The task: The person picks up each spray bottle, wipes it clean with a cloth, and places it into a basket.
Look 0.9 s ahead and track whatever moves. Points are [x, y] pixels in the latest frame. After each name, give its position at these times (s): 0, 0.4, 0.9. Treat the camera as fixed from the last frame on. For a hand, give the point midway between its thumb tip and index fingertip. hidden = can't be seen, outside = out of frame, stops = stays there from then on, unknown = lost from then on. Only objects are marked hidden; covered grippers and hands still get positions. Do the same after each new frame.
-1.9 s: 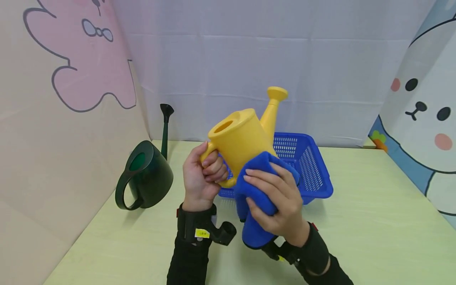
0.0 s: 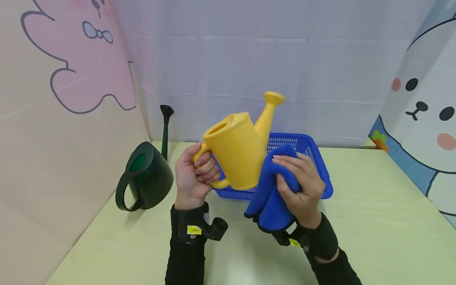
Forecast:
blue cloth: [275, 188] [279, 184] [291, 179]
left hand: [199, 153] [214, 153] [228, 153]
right hand: [276, 170] [275, 165] [289, 161]

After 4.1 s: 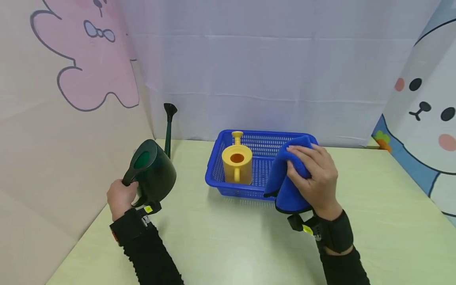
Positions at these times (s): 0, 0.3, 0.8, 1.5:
dark green watering can: [153, 172] [153, 171] [152, 165] [161, 146]
left hand: [131, 184] [132, 176] [123, 177] [122, 169]

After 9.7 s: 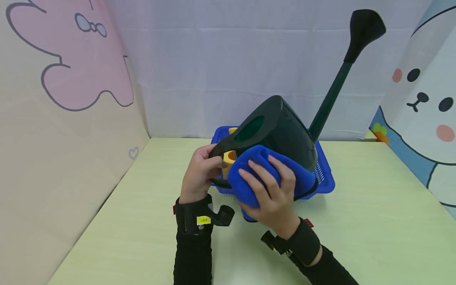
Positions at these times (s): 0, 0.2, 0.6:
dark green watering can: hidden [274, 140] [261, 141]
blue cloth: hidden [261, 178] [288, 166]

